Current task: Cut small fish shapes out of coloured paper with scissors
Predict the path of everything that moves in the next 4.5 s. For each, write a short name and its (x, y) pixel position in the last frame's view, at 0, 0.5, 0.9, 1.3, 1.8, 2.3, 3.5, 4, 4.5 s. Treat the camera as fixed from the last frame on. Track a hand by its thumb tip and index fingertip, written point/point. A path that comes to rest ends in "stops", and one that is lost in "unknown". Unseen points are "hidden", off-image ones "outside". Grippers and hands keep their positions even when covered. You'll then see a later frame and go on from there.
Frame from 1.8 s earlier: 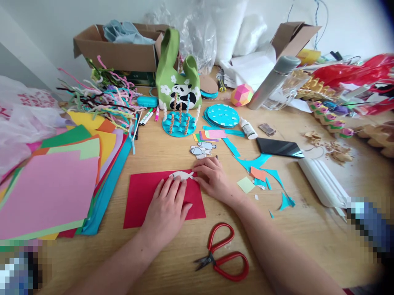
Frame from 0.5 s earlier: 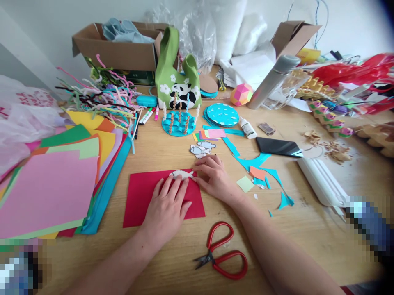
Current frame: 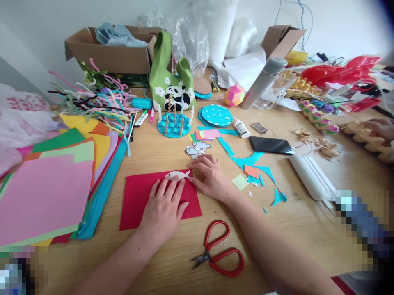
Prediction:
right hand: (190, 178)/(187, 170) (191, 177)/(187, 172) (195, 173)/(189, 170) (191, 176)/(187, 172) (192, 176)/(188, 172) (192, 176)/(188, 171) (192, 176)/(188, 170) (214, 169)/(215, 171) (217, 176)/(211, 177)

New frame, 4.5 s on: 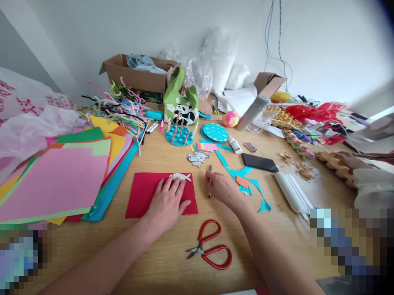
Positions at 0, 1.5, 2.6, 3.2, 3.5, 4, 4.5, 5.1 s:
slim pen with black tip: (210, 181) (179, 163) (181, 162) (181, 160) (182, 161) (184, 161) stops
right hand: (213, 181)/(208, 183) (179, 159)/(180, 162) (180, 159)/(181, 161) (177, 165)/(178, 166) (177, 165)/(179, 165) (181, 164)/(182, 163) stops

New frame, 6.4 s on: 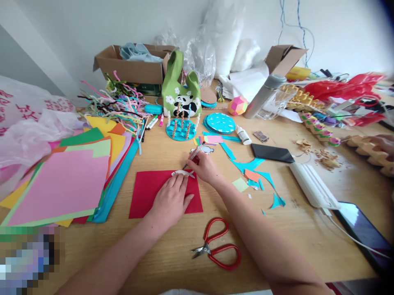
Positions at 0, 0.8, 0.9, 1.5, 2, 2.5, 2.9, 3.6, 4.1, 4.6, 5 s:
slim pen with black tip: (193, 157) (198, 158) (199, 158) (200, 160) (201, 159) (204, 158) (205, 160) (208, 162) stops
right hand: (189, 161)/(190, 162) (194, 163)/(194, 164) (195, 164)/(195, 164) (196, 164)/(196, 165) (197, 163)/(198, 165) (200, 162)/(200, 163) (199, 164)/(200, 165) (200, 165)/(201, 166) stops

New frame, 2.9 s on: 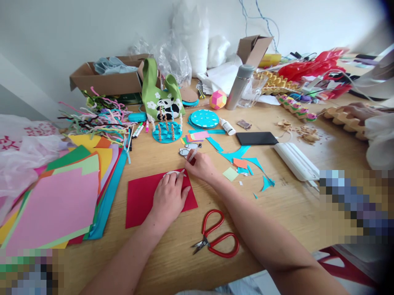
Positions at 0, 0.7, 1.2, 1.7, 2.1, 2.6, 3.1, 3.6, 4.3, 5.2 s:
right hand: (187, 163)/(188, 163) (189, 164)/(189, 164) (189, 164)/(191, 164) (189, 164)/(191, 164) (189, 165)/(191, 165) (188, 167)/(190, 167) (187, 168)/(189, 169) (188, 167)/(190, 168) (189, 169)/(191, 170) (189, 169)/(192, 171)

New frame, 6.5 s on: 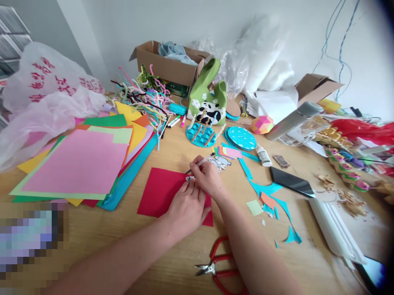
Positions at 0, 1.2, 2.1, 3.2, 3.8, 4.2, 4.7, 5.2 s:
slim pen with black tip: (200, 165) (198, 166) (197, 167) (197, 167) (196, 168) (219, 159) (233, 195) (208, 191)
left hand: (209, 205)/(202, 188) (209, 205)/(204, 188) (208, 205)/(204, 188) (208, 205)/(203, 189) (208, 205)/(203, 189) (198, 199)/(203, 187) (195, 184)/(202, 167) (197, 180)/(204, 174)
right hand: (192, 164)/(193, 171) (192, 167)/(193, 173) (191, 168)/(192, 175) (190, 169)/(192, 174) (191, 170)/(193, 175) (206, 157)/(209, 161) (222, 192)/(221, 195) (202, 192)/(196, 188)

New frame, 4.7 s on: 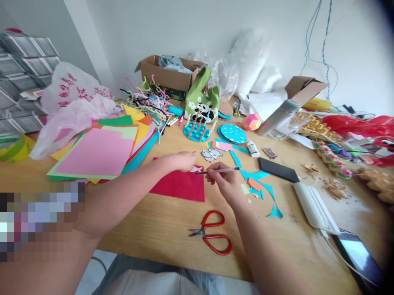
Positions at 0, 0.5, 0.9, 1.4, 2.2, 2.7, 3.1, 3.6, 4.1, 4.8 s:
slim pen with black tip: (217, 171) (199, 172) (198, 172) (199, 173) (207, 172) (209, 172) (210, 171) (212, 169) stops
left hand: (190, 168)/(196, 157) (191, 166)/(198, 162) (193, 167)/(196, 156) (194, 167)/(196, 156) (195, 165)/(194, 159) (196, 165)/(194, 161) (194, 165)/(194, 164) (190, 173)/(196, 170) stops
right hand: (209, 169)/(209, 173) (195, 172)/(190, 171) (193, 173)/(190, 171) (194, 173)/(190, 173) (199, 172)/(197, 174) (202, 172)/(199, 174) (205, 171)/(203, 174) (207, 169)/(207, 172) stops

